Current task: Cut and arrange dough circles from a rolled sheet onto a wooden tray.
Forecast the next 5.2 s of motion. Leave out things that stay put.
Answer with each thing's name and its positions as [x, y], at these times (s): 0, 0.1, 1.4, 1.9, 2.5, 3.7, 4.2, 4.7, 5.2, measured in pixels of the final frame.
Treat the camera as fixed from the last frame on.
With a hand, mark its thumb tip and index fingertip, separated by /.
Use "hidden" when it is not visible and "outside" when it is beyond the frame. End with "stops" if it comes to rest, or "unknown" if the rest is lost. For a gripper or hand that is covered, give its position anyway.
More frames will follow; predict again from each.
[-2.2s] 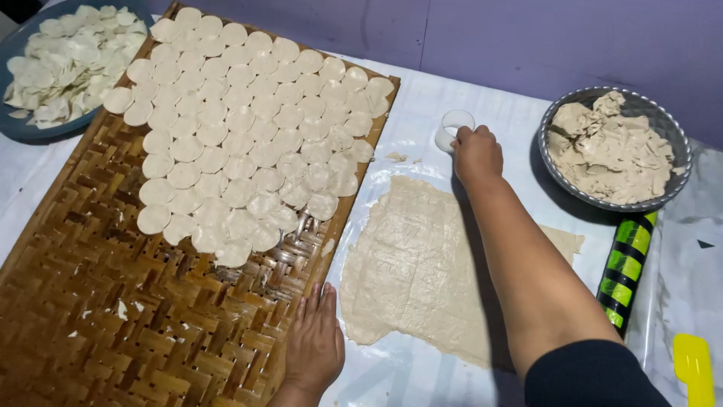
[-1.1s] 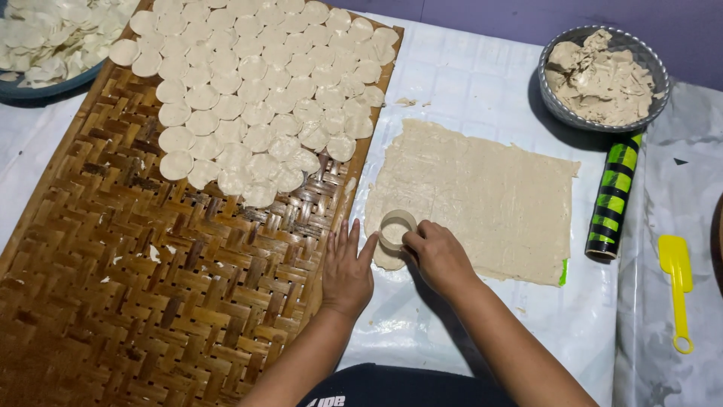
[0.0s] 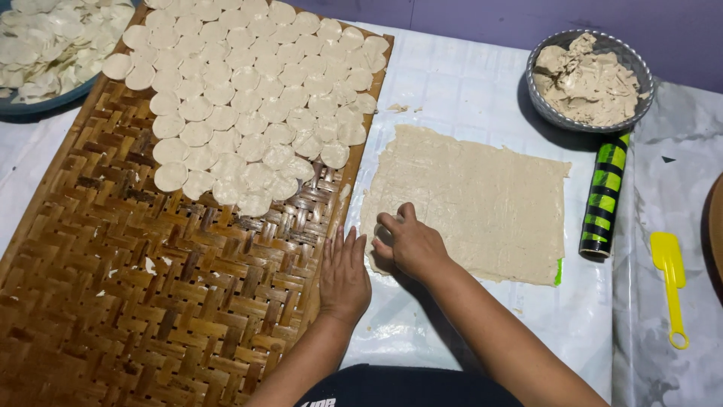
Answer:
translucent white ring cutter: [384, 237] [384, 237] [422, 242] [422, 239] [463, 234] [465, 245] [494, 243] [503, 254] [501, 251]
right hand: [373, 242]/[380, 219] [373, 243]/[380, 220] [409, 253]/[417, 225] [408, 247]/[419, 226] [450, 236]/[457, 210] [449, 251]/[461, 231] [479, 240]/[494, 222] [486, 254]/[503, 237] [482, 254]/[500, 239]

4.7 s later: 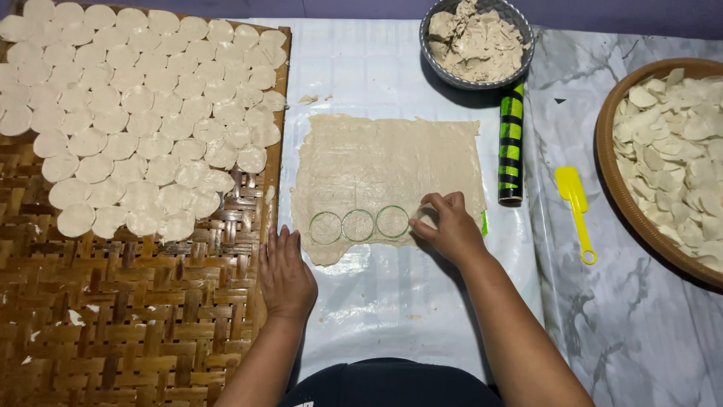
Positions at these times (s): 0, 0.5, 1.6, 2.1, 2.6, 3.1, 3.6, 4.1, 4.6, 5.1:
translucent white ring cutter: [426, 220] [424, 218] [460, 223] [474, 195] [470, 191] [469, 188] [435, 190] [432, 192] [417, 187] [399, 191]
left hand: [298, 256]/[292, 232] [298, 255]/[292, 230] [325, 258]/[319, 273] [322, 258]/[319, 274] [323, 260]/[322, 273] [324, 258]/[321, 273] [322, 259]/[319, 276] stops
right hand: [410, 224]/[424, 204] [408, 225]/[422, 207] [446, 218]/[462, 207] [459, 192]/[477, 179] [455, 185]/[471, 176] [455, 186]/[471, 179] [419, 188]/[435, 175] [418, 187]/[432, 177] [402, 186]/[418, 173] [382, 189]/[397, 177]

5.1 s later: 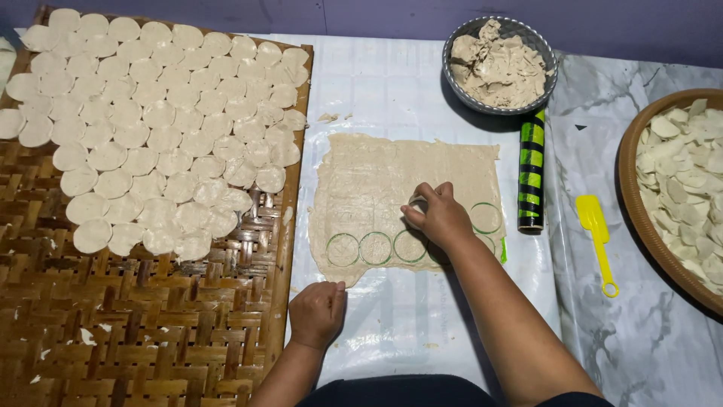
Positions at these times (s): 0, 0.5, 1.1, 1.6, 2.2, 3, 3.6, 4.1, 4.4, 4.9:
translucent white ring cutter: [418, 211] [417, 212] [380, 216] [379, 217] [344, 219] [332, 188] [329, 188] [366, 184] stops
right hand: [402, 209]/[416, 197] [402, 211]/[416, 196] [365, 219]/[377, 202] [363, 217]/[376, 200] [328, 224]/[340, 204] [318, 189]/[331, 171] [313, 189]/[328, 172] [350, 179]/[365, 164] [350, 187]/[363, 173] [349, 188]/[362, 173]

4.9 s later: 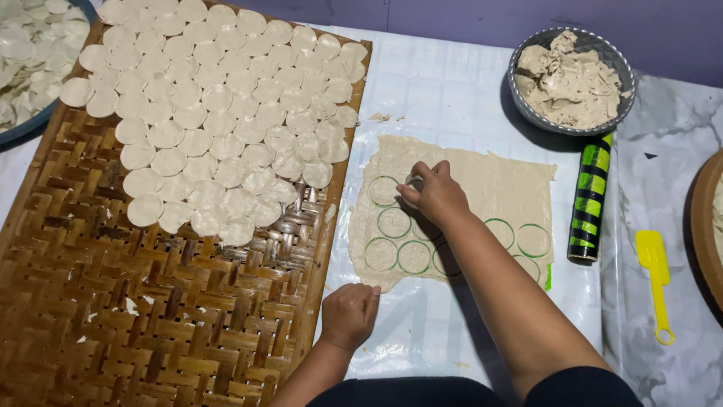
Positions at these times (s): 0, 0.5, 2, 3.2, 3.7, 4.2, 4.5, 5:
translucent white ring cutter: [413, 190] [453, 193] [488, 198] [522, 206] [543, 187] [542, 179] [541, 179] [524, 172]
right hand: [399, 191]/[413, 177] [439, 189]/[454, 177] [474, 192]/[489, 184] [511, 200]/[525, 193] [531, 179]/[547, 172] [530, 168]/[546, 164] [528, 168]/[544, 163] [511, 162]/[530, 154]

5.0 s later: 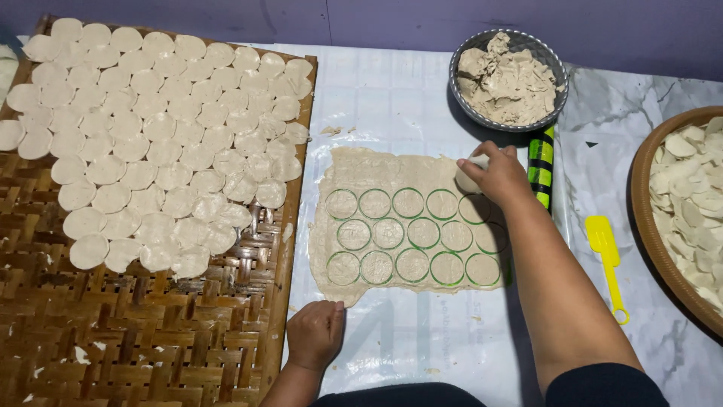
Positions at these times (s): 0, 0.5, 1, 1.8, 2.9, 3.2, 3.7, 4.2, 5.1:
translucent white ring cutter: [472, 174] [455, 175] [453, 176] [422, 176] [387, 176] [385, 178] [384, 173] [350, 177] [383, 143]
right hand: [459, 166]/[476, 156] [442, 166]/[457, 161] [440, 171]/[455, 163] [406, 168]/[422, 160] [370, 174]/[384, 161] [369, 175]/[383, 162] [366, 171]/[383, 157] [333, 177]/[347, 162] [361, 136]/[380, 126]

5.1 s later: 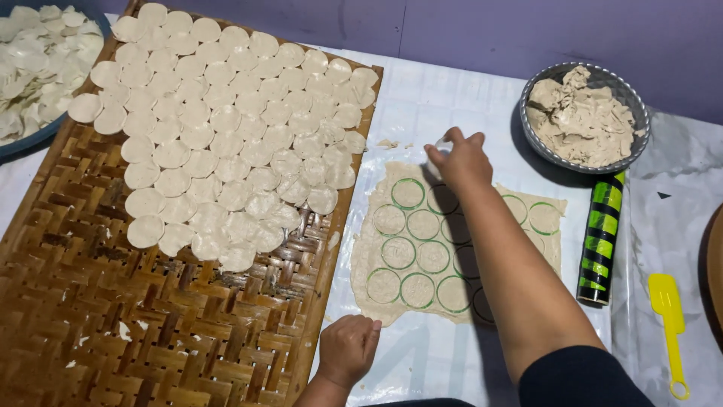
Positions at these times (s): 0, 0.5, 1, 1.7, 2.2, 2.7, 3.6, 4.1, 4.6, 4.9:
translucent white ring cutter: [441, 159] [456, 155] stops
yellow plastic spatula: [670, 324] [670, 324] [645, 310] [425, 340] [399, 346] [384, 273] [382, 291] [388, 205] [403, 180] [377, 224]
left hand: [379, 321]/[369, 337] [367, 313]/[371, 310] [360, 315]/[366, 303] [365, 333]/[360, 313] [366, 337]/[363, 315] [353, 330]/[342, 303] stops
right hand: [422, 150]/[441, 142] [526, 245]/[530, 242] [636, 343]/[650, 349] [432, 352]/[443, 346] [421, 358]/[424, 345] [393, 285]/[401, 276] [412, 303]/[392, 278] [414, 218]/[397, 200] [436, 203]/[423, 181] [399, 243]/[388, 224]

